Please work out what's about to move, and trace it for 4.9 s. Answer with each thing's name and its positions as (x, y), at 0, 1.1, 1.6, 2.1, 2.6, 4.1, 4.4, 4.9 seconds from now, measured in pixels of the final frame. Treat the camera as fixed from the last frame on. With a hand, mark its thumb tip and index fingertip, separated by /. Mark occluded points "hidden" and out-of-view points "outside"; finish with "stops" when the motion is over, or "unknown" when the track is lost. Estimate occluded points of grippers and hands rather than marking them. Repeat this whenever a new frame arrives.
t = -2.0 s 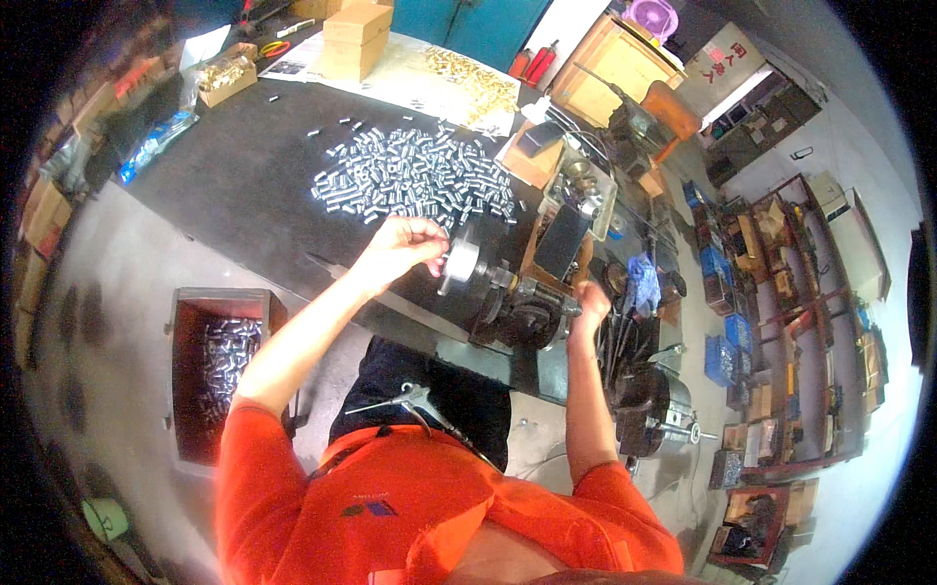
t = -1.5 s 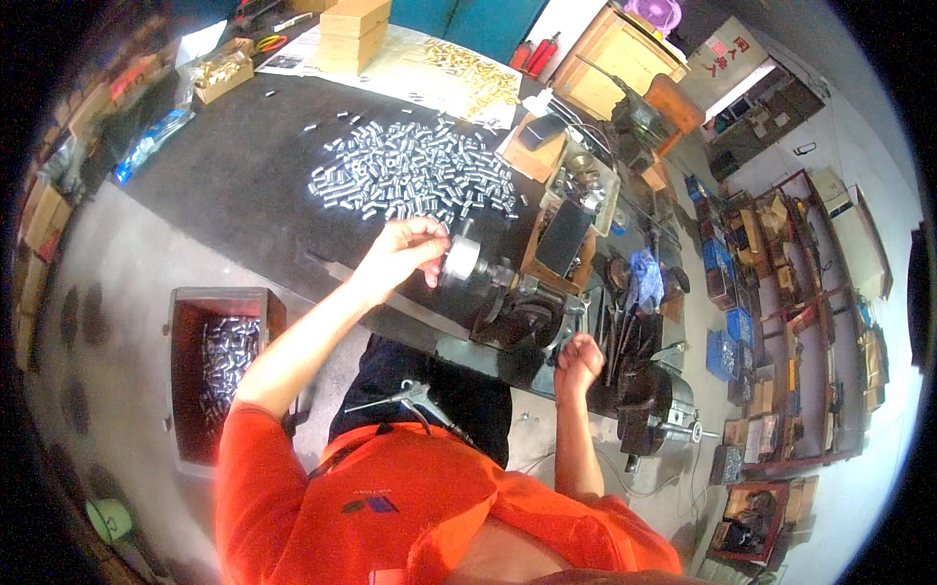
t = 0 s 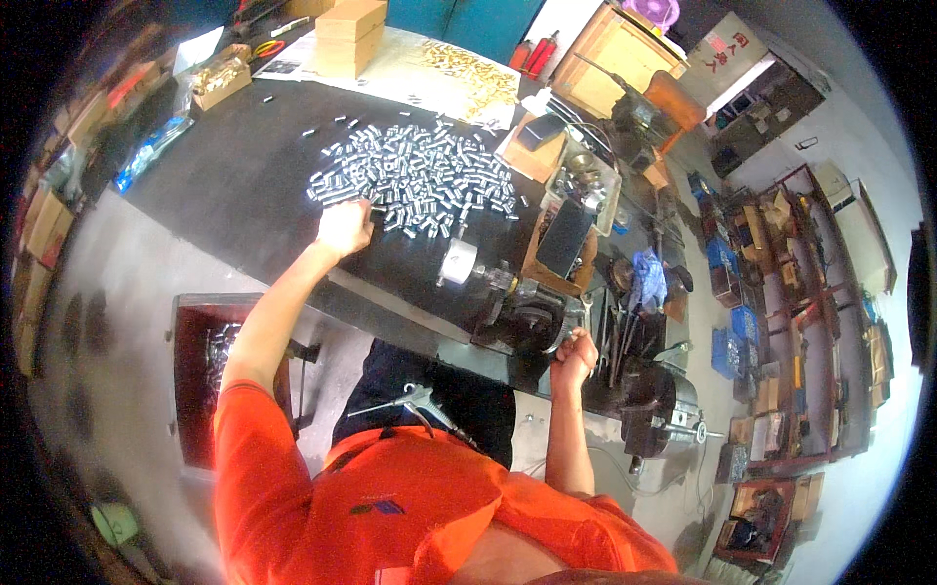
threading machine hand crank: (571, 344) (587, 354) (587, 301) (603, 342) (574, 351) (574, 339) (575, 323) (571, 344)
left hand: (368, 225)/(361, 222) (437, 258)/(446, 251) (439, 254)/(446, 249) (436, 256)/(443, 250) (436, 256)/(441, 251) (297, 300)/(294, 291) (386, 238)/(391, 224) (427, 257)/(433, 249)
right hand: (582, 332)/(575, 331) (606, 344)/(597, 348) (598, 289)/(589, 286) (626, 327)/(616, 328) (591, 338)/(584, 342) (585, 321)/(581, 327) (582, 308)/(576, 310) (580, 332)/(577, 329)

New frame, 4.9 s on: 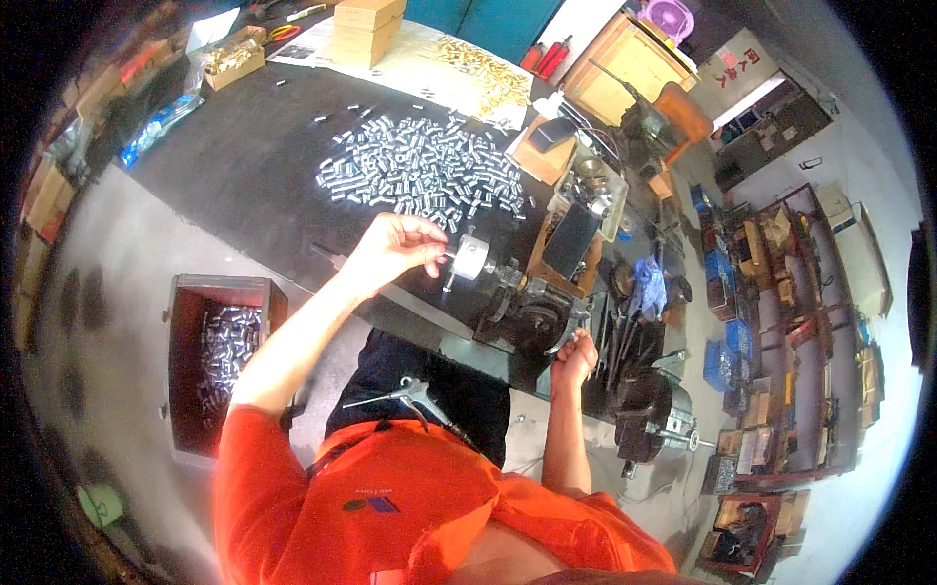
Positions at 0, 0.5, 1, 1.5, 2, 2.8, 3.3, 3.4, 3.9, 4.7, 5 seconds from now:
threading machine hand crank: (571, 345) (576, 355) (596, 298) (606, 339) (578, 358) (572, 345) (598, 356) (580, 362) (577, 329) (572, 352) (604, 340)
left hand: (438, 249)/(444, 241) (446, 248)/(454, 242) (449, 250)/(456, 246) (449, 250)/(454, 245) (447, 247)/(452, 247) (449, 239)/(452, 243) (260, 332)/(258, 342) (247, 338)/(242, 344) (424, 232)/(419, 222) (445, 245)/(454, 240) (446, 249)/(454, 245)
right hand: (581, 334)/(577, 330) (591, 347)/(585, 348) (611, 284)/(606, 281) (631, 325)/(622, 328) (599, 344)/(589, 350) (587, 331)/(581, 334) (626, 343)/(613, 347) (603, 349)/(593, 354) (583, 311)/(576, 313) (586, 341)/(580, 343) (630, 322)/(619, 330)

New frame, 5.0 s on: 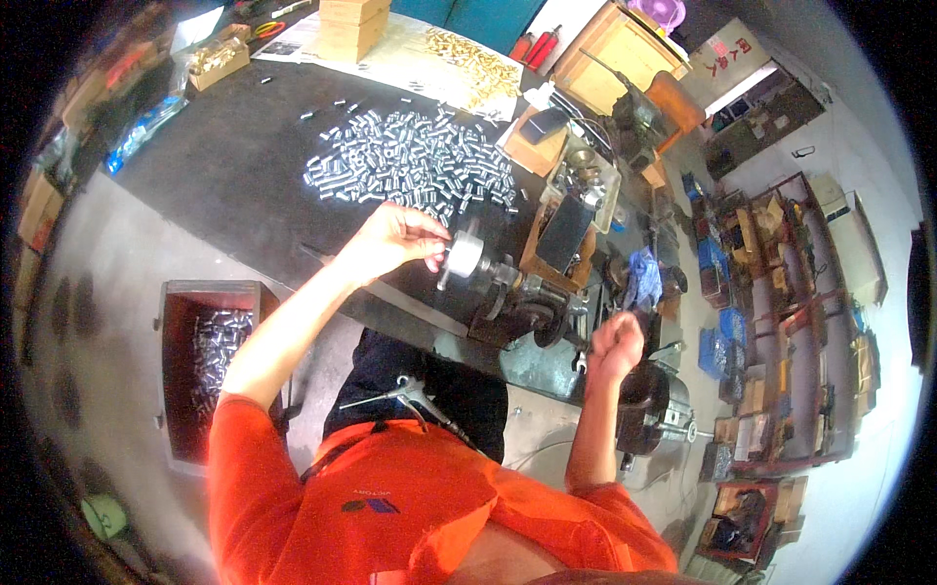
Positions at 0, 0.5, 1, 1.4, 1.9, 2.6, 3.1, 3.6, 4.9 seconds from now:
small silver metal sleeve: (447, 247) (447, 247) (447, 246) (441, 249) (442, 246) (363, 263) hidden hidden hidden
threading machine hand crank: (602, 336) (566, 338) (607, 304) (586, 353) (606, 308) (604, 303) (575, 329) (569, 336) (606, 323)
left hand: (441, 246)/(449, 242) (447, 242)/(450, 242) (446, 245)/(451, 241) (442, 248)/(446, 244) (438, 239)/(442, 237) (353, 260)/(356, 258) (285, 273)/(281, 271) (389, 207)/(390, 200) (442, 248)/(451, 242)
right hand: (628, 317)/(617, 325) (582, 326)/(576, 327) (631, 284)/(623, 285) (608, 340)/(598, 342) (630, 290)/(622, 293) (624, 285)/(619, 283) (585, 311)/(578, 316) (580, 321)/(572, 322) (631, 306)/(623, 309)

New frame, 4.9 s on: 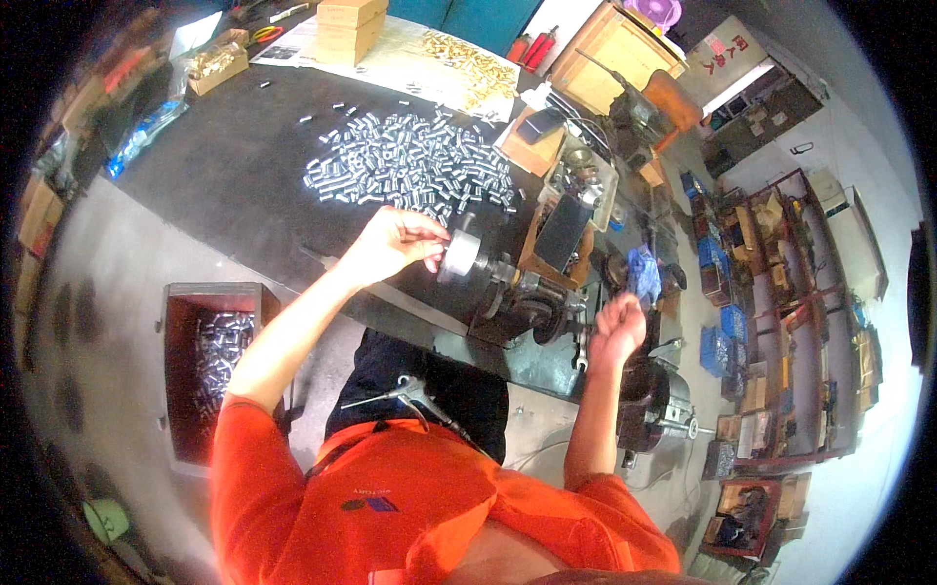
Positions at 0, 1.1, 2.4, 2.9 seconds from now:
small silver metal sleeve: (444, 247) (443, 245) (414, 251) hidden
threading machine hand crank: (605, 320) (607, 311) (589, 295) (567, 353)
left hand: (441, 247)/(449, 241) (443, 246)/(447, 243) (401, 248)/(405, 243) (244, 325)/(243, 325)
right hand: (629, 303)/(621, 306) (632, 298)/(625, 299) (597, 278)/(591, 277) (587, 336)/(580, 339)

